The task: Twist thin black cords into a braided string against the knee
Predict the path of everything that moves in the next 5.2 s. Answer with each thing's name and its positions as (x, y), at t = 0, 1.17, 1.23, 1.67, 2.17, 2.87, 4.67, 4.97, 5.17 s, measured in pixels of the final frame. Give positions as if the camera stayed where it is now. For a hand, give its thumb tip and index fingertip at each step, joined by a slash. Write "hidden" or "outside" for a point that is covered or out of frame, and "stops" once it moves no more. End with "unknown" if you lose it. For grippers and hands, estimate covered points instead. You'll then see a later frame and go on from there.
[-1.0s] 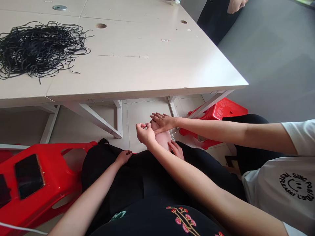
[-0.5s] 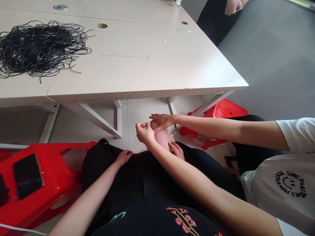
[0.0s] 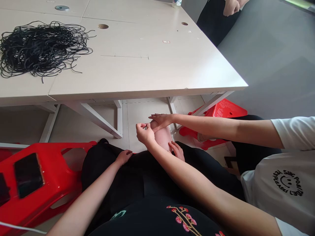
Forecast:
thin black cords: (147, 127) (159, 126) (159, 126) (158, 125) (159, 122) (159, 123) (161, 124) (160, 124) (158, 125)
right hand: (149, 130)/(147, 124) (163, 137)/(158, 115) (163, 138)/(158, 115) (163, 137)/(158, 115) (161, 136)/(155, 117) (162, 136)/(157, 116) (162, 137)/(156, 119) (163, 136)/(155, 117) (164, 137)/(158, 115)

